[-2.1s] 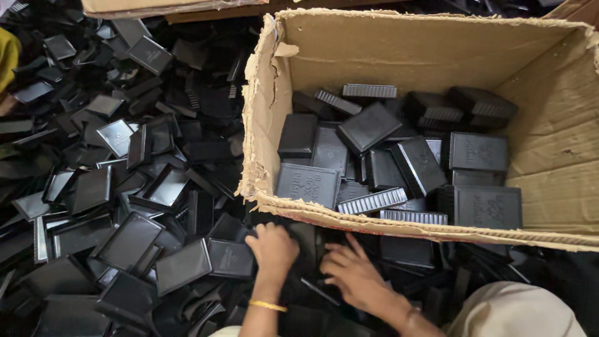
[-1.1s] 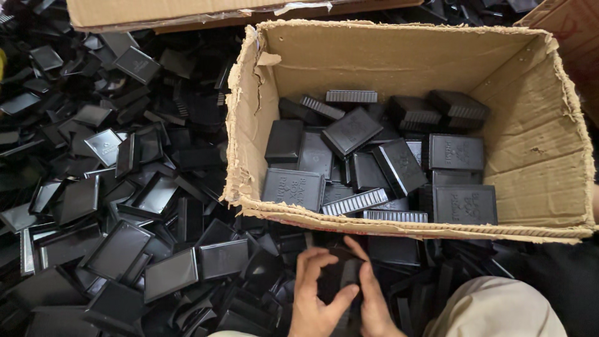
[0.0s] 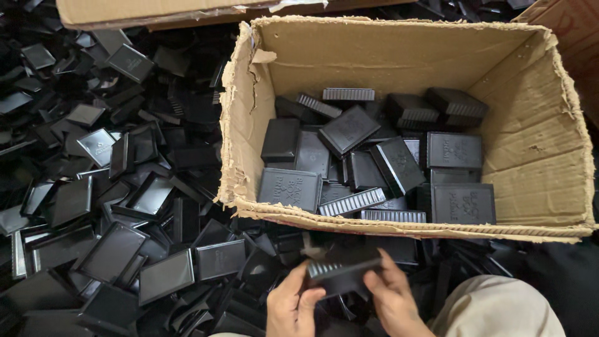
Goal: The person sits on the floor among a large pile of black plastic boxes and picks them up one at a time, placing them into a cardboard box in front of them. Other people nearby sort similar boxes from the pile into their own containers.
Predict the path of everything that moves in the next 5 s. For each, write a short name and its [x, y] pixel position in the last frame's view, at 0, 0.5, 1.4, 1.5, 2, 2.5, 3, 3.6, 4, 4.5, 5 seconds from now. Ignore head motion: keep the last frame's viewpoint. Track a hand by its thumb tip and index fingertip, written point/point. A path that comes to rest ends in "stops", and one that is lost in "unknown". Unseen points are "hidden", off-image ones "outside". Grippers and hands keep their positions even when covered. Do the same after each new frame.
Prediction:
black plastic box: [343, 270] [471, 120] [482, 155] stops
black plastic box: hidden hidden hidden hidden hidden [314, 274] [319, 275] [342, 273] [428, 229] [441, 140] [441, 140]
left hand: [321, 289]/[318, 266] [278, 281]/[281, 251] [274, 248]/[270, 229] [277, 243]/[272, 225] [247, 247]/[235, 244] [297, 294]/[304, 287] [322, 310]/[303, 276] [335, 310]/[326, 269] [267, 276]/[264, 255] [281, 247]/[285, 238] [290, 256]/[286, 240]
right hand: [365, 269]/[363, 242] [376, 267]/[376, 245] [314, 291]/[282, 273] [321, 296]/[286, 273] [310, 287]/[294, 244] [349, 268]/[334, 246] [345, 282]/[338, 240] [368, 257]/[352, 238] [433, 262]/[440, 239] [312, 286]/[275, 269] [352, 297]/[347, 239]

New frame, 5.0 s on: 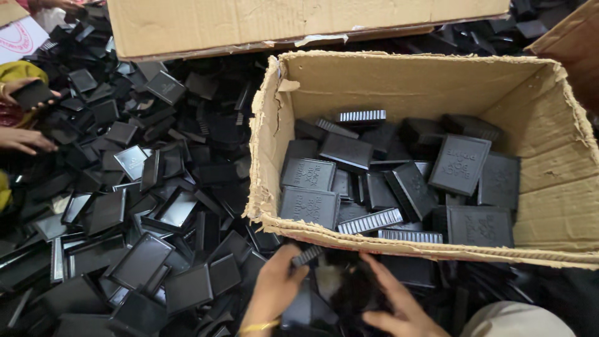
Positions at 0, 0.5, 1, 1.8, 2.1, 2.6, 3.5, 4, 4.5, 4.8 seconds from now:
black plastic box: [356, 290] [347, 300] [352, 301] [397, 291] [464, 113] [394, 133] stops
black plastic box: hidden hidden hidden hidden hidden hidden [331, 300] [337, 298] [350, 317] [522, 107]
left hand: [305, 274]/[300, 258] [353, 312]/[337, 273] [359, 327]/[345, 280] [316, 305]/[308, 270] [262, 258]/[262, 247] [270, 259]/[249, 239] [333, 325]/[326, 283] [342, 324]/[337, 284] [296, 300]/[290, 270] [273, 265]/[271, 252]
right hand: [367, 319]/[362, 259] [366, 302]/[351, 271] [372, 308]/[362, 265] [433, 301]/[426, 273] [346, 284]/[346, 267] [268, 275]/[271, 253] [345, 333]/[355, 274] [355, 319]/[360, 271] [396, 306]/[393, 278] [388, 281]/[381, 272]

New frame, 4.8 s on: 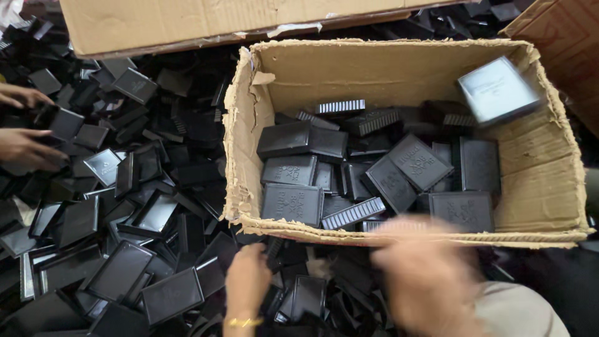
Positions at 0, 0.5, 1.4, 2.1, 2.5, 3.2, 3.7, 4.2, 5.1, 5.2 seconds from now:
black plastic box: [497, 90] [488, 161] stops
black plastic box: hidden [243, 250] [336, 288] [476, 107] [446, 120] stops
black plastic box: hidden hidden hidden hidden hidden [313, 304] [314, 293] [338, 278] [385, 178] [385, 178]
left hand: [262, 262]/[259, 249] [260, 260]/[231, 248] [345, 333]/[338, 271] [257, 256]/[252, 248] [279, 273]/[271, 240] [316, 312]/[302, 258] [332, 321]/[317, 278] [332, 309]/[323, 273] [259, 282]/[259, 275] [250, 274]/[248, 265]
right hand: [374, 271]/[366, 263] [325, 313]/[290, 288] [370, 284]/[366, 248] [446, 231]/[471, 216] [289, 306]/[307, 274] [345, 320]/[336, 264] [347, 321]/[335, 261] [372, 278]/[355, 256] [306, 292]/[268, 268] [302, 292]/[273, 260]

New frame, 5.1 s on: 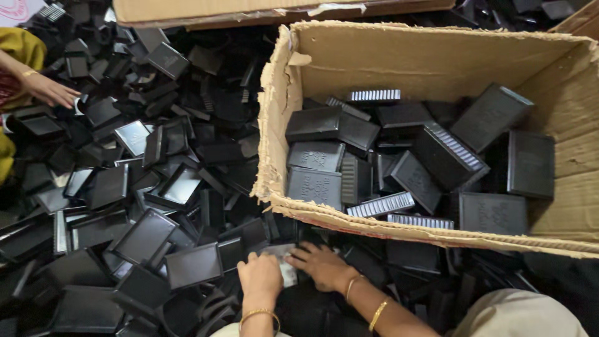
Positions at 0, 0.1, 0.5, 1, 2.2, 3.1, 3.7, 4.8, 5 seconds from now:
open cardboard box: [434, 138] [434, 138] [434, 138] [434, 138] [442, 132] [493, 116] stops
black plastic box: hidden hidden [324, 270] [329, 277] [518, 89] stops
black plastic box: hidden hidden hidden hidden hidden [358, 233] [379, 263] [372, 267] [368, 278]
left hand: [271, 265]/[271, 258] [264, 256]/[263, 247] [308, 293]/[307, 250] [336, 304]/[320, 260] [251, 249]/[249, 242] [324, 236]/[311, 221] [335, 247]/[323, 225] [357, 298]/[350, 261] [345, 293]/[340, 260]
right hand: [317, 280]/[282, 252] [313, 280]/[288, 245] [343, 269]/[336, 246] [347, 288]/[341, 242] [387, 228]/[409, 209] [361, 258]/[365, 237] [384, 283]/[395, 246] [394, 267]/[383, 239] [407, 280]/[402, 252]

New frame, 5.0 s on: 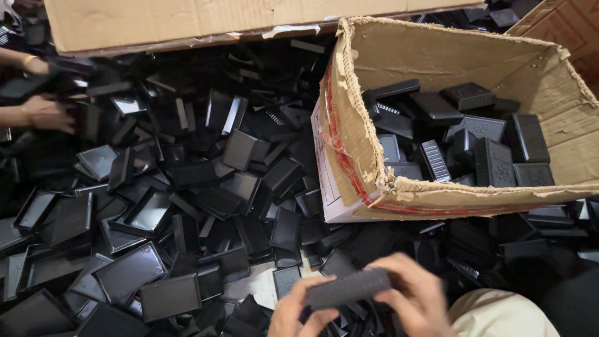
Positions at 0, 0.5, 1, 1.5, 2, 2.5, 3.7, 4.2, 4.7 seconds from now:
black plastic box: [347, 288] [487, 98] [489, 120] stops
black plastic box: hidden [343, 271] [343, 271] [335, 278] [347, 271] [364, 287] [342, 275] [426, 123] [439, 131]
left hand: [327, 305]/[320, 271] [312, 302]/[309, 270] [295, 303]/[284, 287] [312, 265]/[306, 254] [337, 285]/[328, 257] [270, 224]/[259, 210] [332, 303]/[323, 272] [283, 232]/[285, 222] [313, 226]/[304, 207]
right hand: [385, 286]/[377, 259] [347, 269]/[350, 235] [371, 278]/[361, 255] [349, 267]/[345, 244] [371, 254]/[360, 240] [372, 259]/[359, 242] [364, 273]/[355, 244] [365, 249]/[365, 231] [338, 294]/[327, 263]

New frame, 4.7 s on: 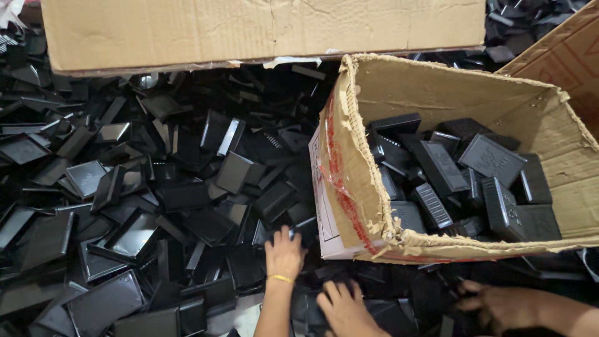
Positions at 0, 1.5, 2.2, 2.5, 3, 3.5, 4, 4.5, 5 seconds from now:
black plastic box: hidden [320, 325] [340, 321] [538, 131] [538, 217] stops
black plastic box: hidden hidden hidden hidden [263, 271] [319, 296] [328, 301] [398, 279] [555, 146]
left hand: [307, 252]/[299, 231] outside/[307, 313] [299, 331]/[299, 308] [275, 297]/[291, 264] [280, 276]/[254, 261] [313, 318]/[304, 278] outside/[327, 288] [298, 302]/[297, 274] [299, 287]/[296, 268]
right hand: [329, 327]/[319, 293] outside/[331, 284] [374, 324]/[368, 294] [442, 249]/[467, 243] [326, 327]/[343, 293] [340, 329]/[345, 261] [345, 295]/[349, 257] [433, 278]/[438, 264] outside/[315, 336]

